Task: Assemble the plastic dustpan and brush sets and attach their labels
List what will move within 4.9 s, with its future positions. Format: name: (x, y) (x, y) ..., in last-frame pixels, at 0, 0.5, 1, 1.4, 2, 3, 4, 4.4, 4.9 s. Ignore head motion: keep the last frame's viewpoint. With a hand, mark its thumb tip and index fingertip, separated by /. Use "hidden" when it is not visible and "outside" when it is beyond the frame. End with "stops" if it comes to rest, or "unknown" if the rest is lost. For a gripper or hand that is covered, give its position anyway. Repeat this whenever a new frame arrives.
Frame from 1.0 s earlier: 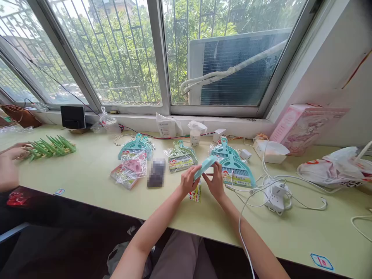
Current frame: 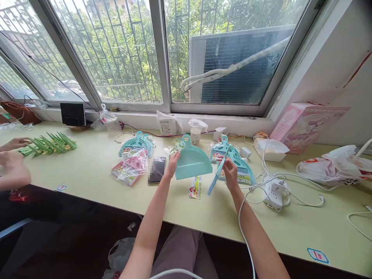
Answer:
teal plastic dustpan: (192, 161) (191, 184) (187, 182) (190, 173) (203, 178) (199, 183) (196, 162) (186, 155) (194, 160)
teal hand brush: (217, 174) (208, 184) (206, 179) (203, 178) (203, 179) (199, 183) (196, 163) (186, 156) (194, 160)
colorful paper label: (195, 188) (195, 188) (195, 188) (195, 188) (195, 188) (195, 188) (195, 188) (193, 189) (193, 177)
left hand: (180, 152)/(183, 151) (191, 168)/(194, 168) (190, 168)/(189, 168) (188, 161)/(189, 161) (200, 166)/(201, 164) unknown
right hand: (220, 162)/(222, 167) (204, 172)/(208, 174) (211, 167)/(209, 165) (209, 167)/(207, 165) (206, 166)/(206, 165) (201, 171)/(199, 168) (216, 162)/(204, 163) (198, 183)/(193, 175) (200, 175)/(202, 175)

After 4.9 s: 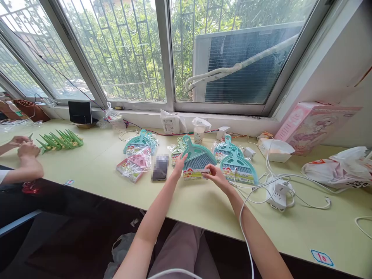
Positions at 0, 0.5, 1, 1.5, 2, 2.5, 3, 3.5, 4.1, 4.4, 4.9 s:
teal plastic dustpan: (196, 158) (205, 161) (203, 156) (205, 158) (207, 159) (199, 165) (201, 166) (204, 164) (208, 157) (216, 153) (212, 155)
teal hand brush: (196, 158) (205, 161) (203, 155) (205, 158) (207, 158) (199, 165) (201, 165) (204, 164) (208, 156) (216, 152) (212, 155)
colorful paper label: (196, 174) (205, 171) (205, 163) (208, 165) (210, 166) (205, 173) (206, 172) (206, 169) (211, 163) (218, 159) (213, 162)
clear plastic bag: (138, 159) (138, 159) (138, 159) (137, 162) (130, 169) (171, 158) (174, 154) (187, 151) (199, 146) (208, 146) (206, 151)
left hand: (188, 154)/(189, 152) (203, 169)/(200, 157) (199, 164)/(195, 152) (158, 155)/(154, 149) (140, 162)/(139, 161) (174, 156)/(174, 156) (172, 149)/(172, 149) (196, 156)/(198, 154) (198, 150)/(199, 147) (206, 158)/(207, 154) (196, 160)/(204, 158)
right hand: (202, 173)/(204, 173) (211, 167)/(211, 162) (209, 164)/(217, 157) (210, 166)/(214, 160) (211, 166)/(216, 161) (208, 170)/(210, 163) (207, 171)/(212, 164) (207, 167)/(211, 162) (214, 163)/(217, 162) (219, 162)/(222, 161) (216, 163)/(219, 160)

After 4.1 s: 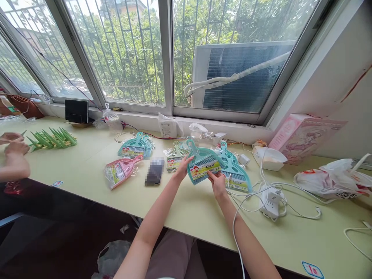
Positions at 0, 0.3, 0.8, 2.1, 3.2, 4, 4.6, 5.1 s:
teal plastic dustpan: (203, 162) (211, 158) (208, 161) (210, 165) (204, 158) (214, 158) stops
teal hand brush: (203, 161) (211, 158) (208, 160) (210, 164) (205, 157) (214, 157) stops
colorful paper label: (206, 169) (213, 165) (208, 167) (209, 170) (220, 166) (217, 167) stops
clear plastic bag: (195, 151) (203, 151) (201, 156) (203, 161) (207, 159) (216, 161) (216, 164) (217, 164)
left hand: (193, 155)/(195, 152) (201, 163)/(203, 160) (192, 165)/(199, 163) (206, 165)/(202, 156) (216, 166)/(220, 160) (215, 173)/(209, 163) (215, 175)/(207, 161) (211, 171)/(208, 168)
right hand: (209, 169)/(212, 168) (214, 168)/(217, 167) (211, 168)/(214, 166) (210, 169)/(214, 165) (213, 170)/(216, 165) (219, 168)/(222, 163) stops

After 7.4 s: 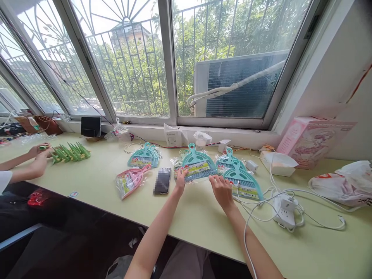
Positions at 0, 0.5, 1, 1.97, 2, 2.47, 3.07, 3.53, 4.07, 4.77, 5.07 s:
teal plastic dustpan: (198, 164) (192, 162) (200, 166) (206, 169) (206, 169) (204, 169) (211, 167) (207, 167) (207, 170) (217, 163) (214, 164)
teal hand brush: (198, 163) (192, 162) (200, 165) (206, 168) (206, 168) (204, 168) (211, 166) (207, 167) (207, 169) (217, 162) (214, 163)
colorful paper label: (197, 168) (192, 166) (200, 170) (205, 174) (205, 174) (204, 175) (210, 174) (205, 173) (206, 176) (214, 168) (212, 170)
clear plastic bag: (198, 167) (193, 166) (200, 169) (206, 171) (206, 171) (204, 171) (211, 170) (207, 170) (207, 172) (216, 165) (214, 166)
left hand: (187, 169)/(183, 165) (184, 168)/(182, 165) (193, 173)/(192, 170) (199, 182)/(197, 169) (199, 182)/(197, 169) (199, 183)/(196, 168) (202, 186)/(199, 166) (197, 174)/(187, 161) (199, 178)/(198, 172) (188, 176)/(191, 177) (187, 175)/(189, 175)
right hand: (214, 182)/(209, 178) (216, 180)/(211, 173) (218, 177)/(215, 178) (221, 175)/(220, 174) (221, 175)/(220, 174) (219, 175)/(219, 169) (225, 174)/(234, 168) (220, 175)/(221, 173) (220, 176)/(218, 173) (228, 173)/(226, 172) (227, 174)/(225, 173)

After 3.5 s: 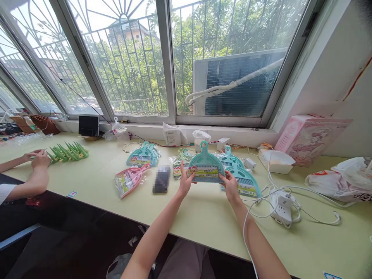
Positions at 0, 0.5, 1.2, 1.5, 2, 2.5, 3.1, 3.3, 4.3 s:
teal plastic dustpan: (206, 166) (207, 171) (217, 164) (214, 165) (205, 159) (193, 161) (180, 164) (177, 164) (180, 160)
teal hand brush: (206, 165) (207, 170) (217, 163) (214, 164) (205, 158) (193, 160) (180, 163) (177, 164) (180, 159)
colorful paper label: (204, 171) (205, 175) (212, 167) (211, 169) (208, 171) (204, 175) (196, 178) (193, 178) (185, 171)
clear plastic bag: (206, 168) (207, 173) (217, 167) (214, 168) (205, 161) (193, 163) (180, 166) (178, 166) (179, 162)
left hand: (196, 172)/(186, 160) (198, 177)/(197, 170) (187, 174)/(190, 175) (186, 173)/(188, 174) (184, 168)/(185, 170) (182, 167)/(178, 160) (183, 170)/(184, 165) (182, 170)/(184, 165) (201, 174)/(202, 165)
right hand: (219, 173)/(220, 171) (219, 174)/(217, 171) (227, 172)/(225, 171) (226, 172)/(224, 171) (222, 173)/(221, 171) (218, 174)/(217, 173) (210, 176)/(209, 176) (207, 177)/(206, 179) (204, 168)/(205, 167)

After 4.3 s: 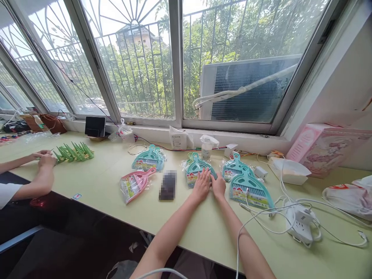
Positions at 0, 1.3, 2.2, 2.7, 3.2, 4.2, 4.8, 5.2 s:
teal dustpan and brush set with label: (250, 190) (245, 187) (216, 176) (211, 171) (208, 169) (215, 174) (222, 173) (225, 171)
clear plastic bag: (251, 193) (245, 190) (216, 180) (211, 175) (208, 172) (209, 166) (153, 164) (155, 161)
left hand: (209, 181)/(210, 171) (208, 178)/(210, 176) (209, 177)/(210, 172) (203, 171)/(201, 167) (198, 169)/(194, 166) (198, 167)/(202, 168) (144, 176)/(145, 172) (147, 168)/(150, 163)
right hand: (212, 174)/(212, 174) (258, 184)/(266, 185) (224, 183)/(232, 172) (218, 189)/(214, 186) (219, 188)/(217, 187) (222, 183)/(223, 185) (230, 182)/(232, 183) (233, 182)/(236, 182)

